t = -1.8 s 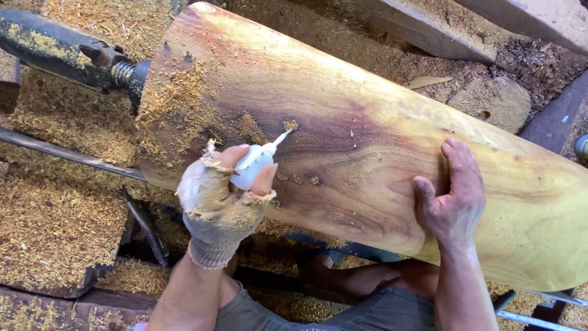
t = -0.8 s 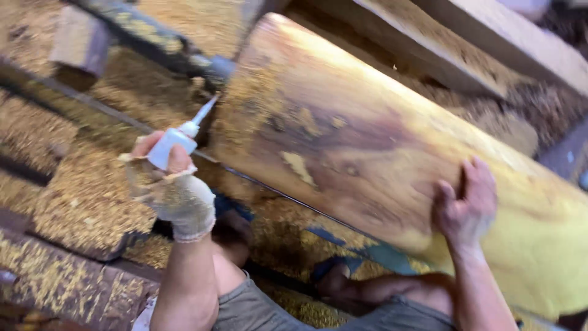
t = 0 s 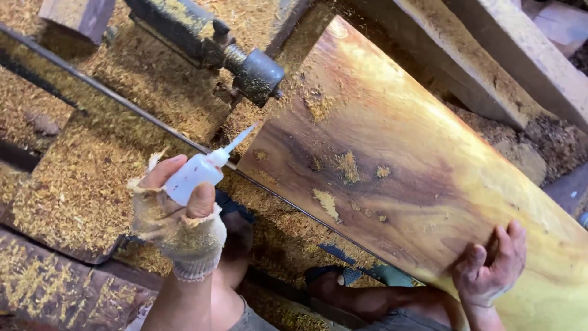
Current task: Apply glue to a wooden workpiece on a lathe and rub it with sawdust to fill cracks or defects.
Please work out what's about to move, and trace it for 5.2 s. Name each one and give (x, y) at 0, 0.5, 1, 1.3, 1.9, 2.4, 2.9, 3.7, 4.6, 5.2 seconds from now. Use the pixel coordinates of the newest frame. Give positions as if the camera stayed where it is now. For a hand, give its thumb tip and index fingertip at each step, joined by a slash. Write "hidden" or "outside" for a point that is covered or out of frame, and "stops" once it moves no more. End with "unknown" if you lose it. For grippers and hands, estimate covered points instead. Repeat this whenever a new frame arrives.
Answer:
small white glue bottle with nozzle: (195, 177) (227, 170) (262, 145) (265, 145) (253, 127) (167, 147) (112, 174) (19, 219) (8, 210) (26, 204)
handful of orange sawdust: hidden hidden hidden hidden hidden hidden hidden hidden (288, 166) (267, 81)
left hand: (206, 185)/(178, 167) (239, 175)/(216, 152) (284, 146)/(255, 133) (287, 143)/(260, 128) (277, 126)/(248, 116) (184, 157)/(100, 157) (50, 164)/(70, 178) (32, 226)/outside (22, 214)/(5, 206) (34, 205)/(14, 198)
right hand: (477, 246)/(496, 229) (465, 248)/(487, 234) (469, 250)/(492, 235) (469, 248)/(490, 233) (470, 244)/(490, 230) (478, 236)/(496, 218) (284, 250)/(287, 234) (273, 250)/(270, 229) (305, 173)/(299, 130) (266, 75)/(273, 58)

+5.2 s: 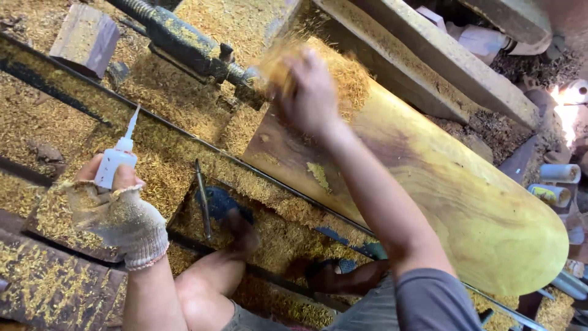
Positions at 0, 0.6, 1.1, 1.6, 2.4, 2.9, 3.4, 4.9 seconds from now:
small white glue bottle with nozzle: (117, 166) (127, 163) (166, 147) (264, 108) (277, 115) (286, 111) (273, 103) (224, 134)
handful of orange sawdust: (287, 74) (326, 81) (296, 115) (396, 139) (402, 145) (401, 142) (400, 141) (315, 66)
left hand: (124, 166)/(107, 163) (135, 161)/(119, 157) (173, 146)/(154, 138) (277, 109)/(255, 97) (290, 116)/(272, 103) (299, 113)/(281, 99) (286, 103)/(266, 91) (230, 135)/(213, 128)
right hand: (287, 68)/(291, 56) (310, 82)/(323, 64) (284, 140)/(279, 116) (377, 144)/(391, 126) (384, 153)/(398, 134) (383, 151)/(398, 132) (382, 149)/(396, 130) (306, 57)/(308, 55)

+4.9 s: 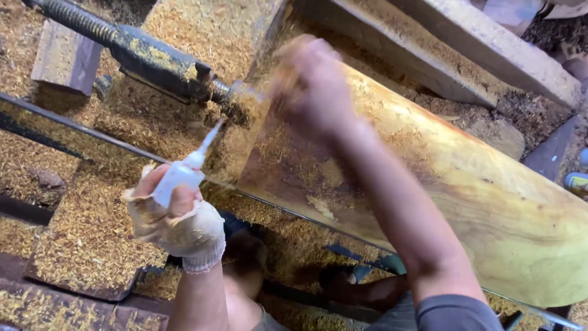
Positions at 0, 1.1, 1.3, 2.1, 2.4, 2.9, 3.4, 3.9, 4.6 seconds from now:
small white glue bottle with nozzle: (179, 182) (207, 164) (212, 166) (247, 150) (233, 140) (232, 140) (203, 157) (180, 175) (175, 184)
large cylindrical wooden workpiece: (413, 188) (396, 177) (397, 172) (403, 176) stops
handful of orange sawdust: (289, 74) (410, 172) (410, 172) (410, 168) (410, 167) (411, 166) (268, 92) (266, 113) (248, 133)
left hand: (183, 187)/(167, 173) (218, 166)/(193, 153) (224, 173)/(194, 155) (264, 147)/(238, 137) (252, 139)/(223, 129) (245, 138)/(216, 128) (214, 155)/(187, 145) (189, 171)/(166, 162) (178, 184)/(157, 174)
right hand: (276, 65)/(280, 60) (394, 180)/(411, 155) (392, 183)/(411, 157) (389, 178)/(410, 153) (389, 178)/(411, 154) (389, 177)/(409, 152) (237, 118)/(258, 63) (238, 148)/(237, 86) (254, 184)/(256, 106)

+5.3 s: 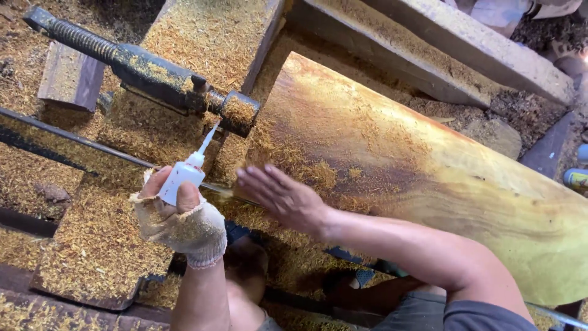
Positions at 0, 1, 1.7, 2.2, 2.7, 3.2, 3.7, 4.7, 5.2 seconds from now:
small white glue bottle with nozzle: (182, 181) (227, 155) (240, 154) (239, 145) (220, 159) (192, 159) (186, 156) (436, 223) (474, 208)
large cylindrical wooden workpiece: (404, 184) (406, 171) (402, 165) (401, 166) (400, 171) (391, 173) (418, 178) stops
left hand: (184, 181)/(168, 173) (235, 154)/(215, 145) (255, 153)/(228, 142) (256, 140)/(227, 132) (232, 160)/(204, 150) (203, 162)/(171, 151) (190, 159)/(161, 147) (442, 230)/(429, 212) (483, 211)/(473, 199)
right hand: (263, 211)/(235, 182) (398, 128)/(434, 92) (419, 143)/(449, 122) (414, 146)/(442, 121) (413, 151)/(438, 126) (407, 150)/(428, 129) (371, 169)/(408, 137) (481, 284)/(481, 276) (414, 275)/(423, 271)

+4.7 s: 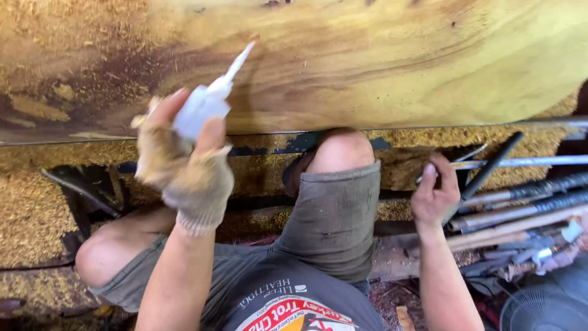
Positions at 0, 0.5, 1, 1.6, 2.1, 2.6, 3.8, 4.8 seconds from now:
small white glue bottle with nozzle: (200, 111) (228, 68) (230, 69) (289, 78) (401, 99) (318, 110) (405, 78) (223, 56)
left hand: (214, 118)/(179, 100) (253, 68)/(219, 54) (252, 72)/(219, 58) (306, 83)/(278, 65) (409, 107)/(401, 83) (325, 119)/(301, 103) (408, 89)/(398, 60) (247, 61)/(216, 40)
right hand: (431, 166)/(434, 156) (391, 176)/(402, 168) (369, 145)/(383, 142) (359, 142)/(351, 133) (343, 150)/(345, 145) (367, 128)/(344, 116) (356, 135)/(363, 125) (428, 168)/(445, 160)

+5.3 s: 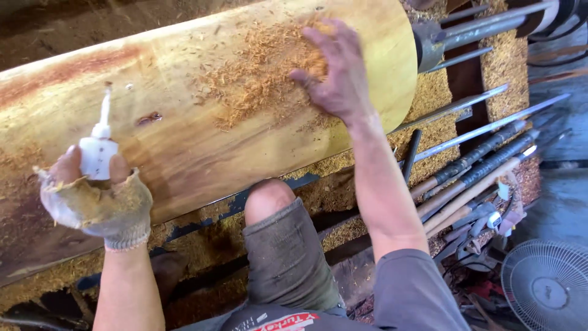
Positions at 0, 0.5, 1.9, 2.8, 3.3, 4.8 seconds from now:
small white glue bottle with nozzle: (97, 156) (99, 152) (268, 120) (91, 199) (106, 173) outside
handful of orange sawdust: (280, 66) (262, 68) (255, 68) (255, 68) (255, 68) (179, 80)
left hand: (119, 152)/(75, 150) (120, 149)/(79, 144) (283, 120)/(261, 104) (101, 194)/(76, 190) (121, 164)/(92, 159) outside
right hand: (292, 76)/(306, 31) (270, 93)/(278, 36) outside (357, 5)/outside (362, 3)/outside (148, 89)/(146, 83)

